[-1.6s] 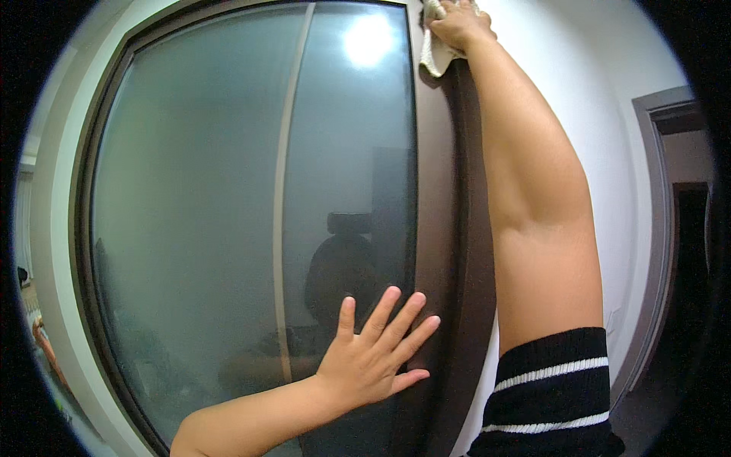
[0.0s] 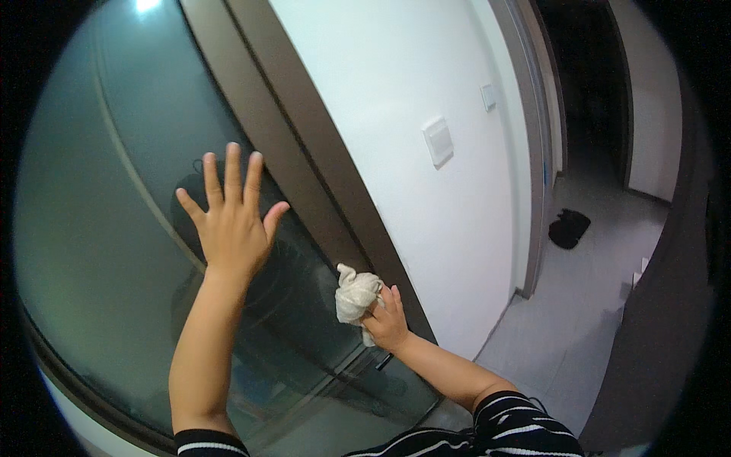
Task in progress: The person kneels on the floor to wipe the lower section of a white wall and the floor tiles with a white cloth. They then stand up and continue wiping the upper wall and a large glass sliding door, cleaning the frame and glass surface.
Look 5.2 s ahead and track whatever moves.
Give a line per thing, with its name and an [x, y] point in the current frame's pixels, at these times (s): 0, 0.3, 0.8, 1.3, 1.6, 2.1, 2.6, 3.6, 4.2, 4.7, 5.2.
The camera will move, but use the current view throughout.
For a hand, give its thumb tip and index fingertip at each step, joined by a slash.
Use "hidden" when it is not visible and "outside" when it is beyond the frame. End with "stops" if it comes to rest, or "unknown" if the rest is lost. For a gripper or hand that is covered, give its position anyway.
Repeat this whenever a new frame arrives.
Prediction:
white cleaning cloth: [358, 295] [307, 128] [359, 216] [406, 283] [305, 145] [345, 255] [368, 293] [111, 99] [85, 76] [122, 32] [91, 32]
left hand: [280, 204]/[253, 156] [278, 164]/[264, 114] [300, 160]/[282, 108] [291, 215]/[282, 157] [287, 207]/[283, 157] [274, 196]/[285, 158] [282, 204]/[291, 166] [240, 241]/[186, 194] [202, 301]/[157, 253] [173, 336]/[133, 297] [185, 326]/[139, 285]
right hand: [355, 310]/[356, 301] [311, 181]/[306, 160] [354, 256]/[352, 236] [395, 308]/[393, 290] [318, 168]/[307, 153] [344, 291]/[340, 279] [368, 317]/[363, 306] [126, 139]/[119, 118] [79, 124]/[93, 83] [96, 88]/[123, 59] [106, 60]/[101, 36]

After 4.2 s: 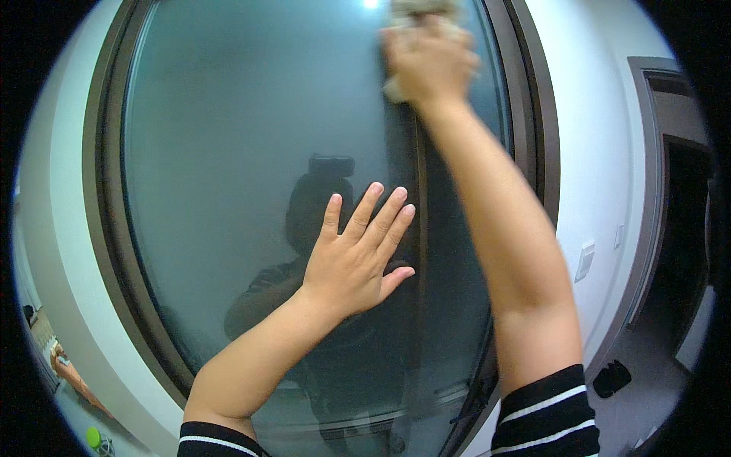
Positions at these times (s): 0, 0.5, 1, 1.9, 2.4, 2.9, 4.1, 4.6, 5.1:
white cleaning cloth: [418, 16] [480, 25] outside outside [245, 6] [226, 24] [403, 36] [471, 84] [447, 101]
left hand: [411, 273]/[408, 209] [362, 287]/[357, 226] [380, 284]/[377, 221] [403, 272]/[401, 211] [418, 269]/[416, 212] [441, 264]/[439, 211] [404, 260]/[406, 201] [440, 270]/[444, 208] [432, 267]/[437, 207]
right hand: [386, 44]/[415, 28] [432, 39]/[454, 40] [435, 23]/[440, 0] outside [245, 2]/outside [252, 29]/[231, 25] [405, 78]/[389, 54] [490, 120]/[471, 93] [457, 142]/[448, 118]

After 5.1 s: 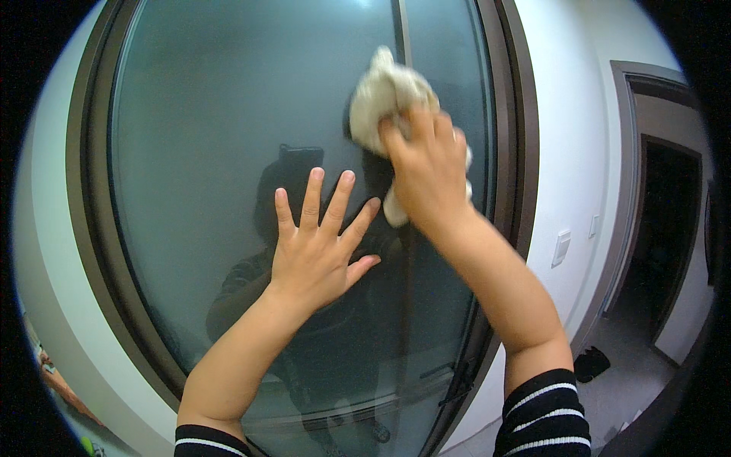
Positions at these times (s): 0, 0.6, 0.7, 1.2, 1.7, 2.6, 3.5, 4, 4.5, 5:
white cleaning cloth: [387, 104] [388, 119] [410, 190] [458, 69] [455, 49] [487, 123] [446, 186] [432, 37] outside outside
right hand: [395, 144]/[387, 121] [395, 163]/[386, 143] [412, 216]/[405, 197] [438, 102]/[445, 90] [471, 66]/[464, 57] [470, 164]/[475, 148] [427, 232]/[435, 209] [405, 79]/[415, 72] [341, 30]/[345, 23] [245, 19]/[241, 9]

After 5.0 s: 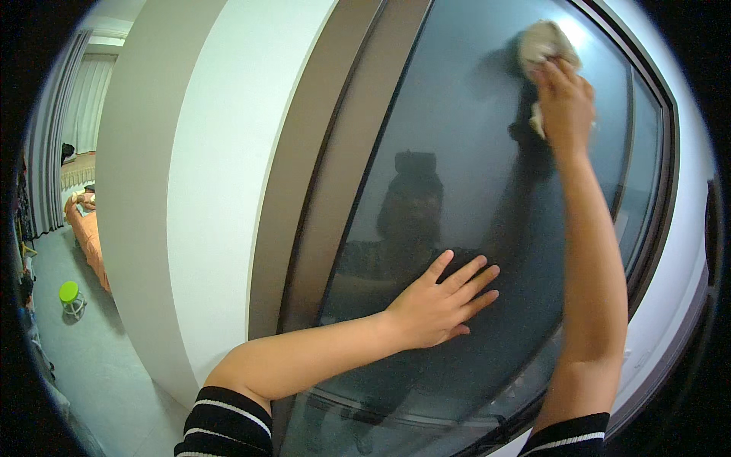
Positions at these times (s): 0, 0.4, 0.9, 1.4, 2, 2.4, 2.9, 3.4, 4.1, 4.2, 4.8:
white cleaning cloth: [547, 53] [421, 61] [453, 198] [527, 281] [469, 325] [543, 171] [547, 129] [443, 373] [523, 359] [585, 305] [431, 414]
left hand: [466, 333]/[494, 296] [453, 346]/[484, 309] [441, 336]/[465, 297] [488, 316]/[509, 258] [434, 360]/[451, 352] [510, 252]/[540, 212] [520, 181]/[542, 157] [420, 395]/[431, 388] [453, 383]/[501, 388] [489, 364]/[533, 363] [502, 368]/[541, 357]
right hand: [532, 78]/[531, 67] [451, 103]/[438, 89] [479, 231]/[476, 221] [532, 305]/[535, 298] [465, 345]/[463, 336] [515, 233]/[513, 215] [535, 190]/[525, 165] [431, 398]/[431, 387] [485, 370]/[516, 358] [558, 321]/[571, 312] [407, 419]/[428, 410]

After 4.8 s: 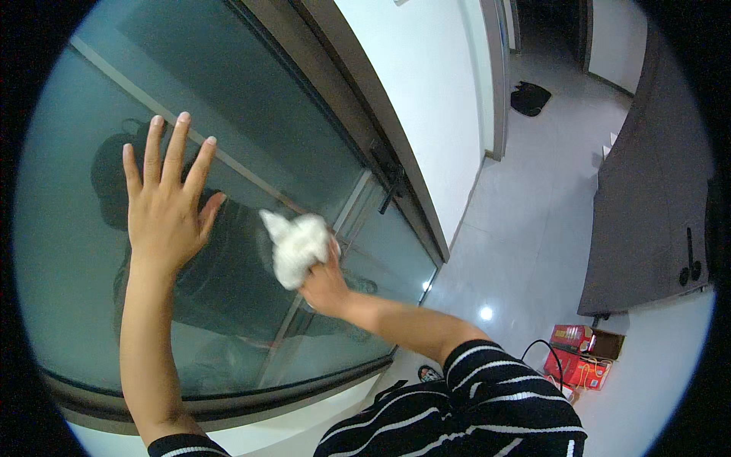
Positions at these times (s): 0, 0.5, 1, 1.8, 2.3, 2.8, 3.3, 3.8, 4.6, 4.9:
white cleaning cloth: [299, 246] [374, 255] [363, 154] [406, 203] [394, 155] [399, 192] [392, 177] [394, 155] [378, 168] [397, 167]
left hand: [213, 193]/[210, 138] [209, 186]/[213, 131] [206, 242]/[213, 198] [283, 295]/[275, 269] [373, 204]/[374, 190] [373, 206]/[379, 196] [376, 206]/[383, 198] [375, 205]/[380, 203] [375, 210]/[375, 210] [377, 198]/[377, 195]
right hand: [295, 275]/[292, 249] [352, 264]/[355, 260] [332, 174]/[341, 166] [414, 181]/[407, 175] [382, 168]/[391, 160] [403, 162]/[397, 171] [391, 157]/[399, 160] [391, 172]/[397, 160] [381, 184]/[381, 176] [391, 185]/[400, 182]

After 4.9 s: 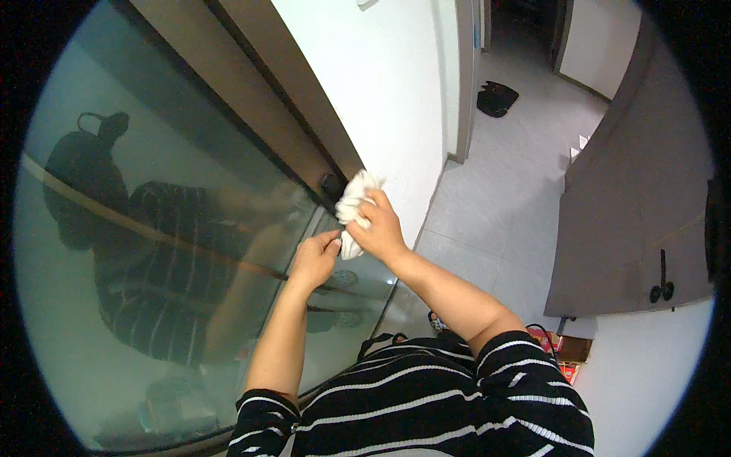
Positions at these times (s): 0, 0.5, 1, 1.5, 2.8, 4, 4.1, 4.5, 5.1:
white cleaning cloth: [356, 205] [354, 235] [348, 269] [357, 237] [349, 258] [361, 265] [348, 251] [340, 275] [359, 283]
left hand: [336, 242]/[335, 234] [338, 241]/[342, 235] [338, 242]/[339, 236] [339, 242]/[341, 235] [332, 245]/[334, 238] [312, 272]/[317, 241] [314, 272]/[321, 243] [310, 273]/[318, 246] [325, 252]/[326, 237]
right hand: [351, 226]/[361, 221] [356, 221]/[360, 219] [349, 238]/[352, 234] [363, 205]/[358, 210] [351, 231]/[346, 238] [365, 240]/[353, 243] [361, 233]/[347, 234] [332, 264]/[335, 254] [356, 263]/[355, 254]

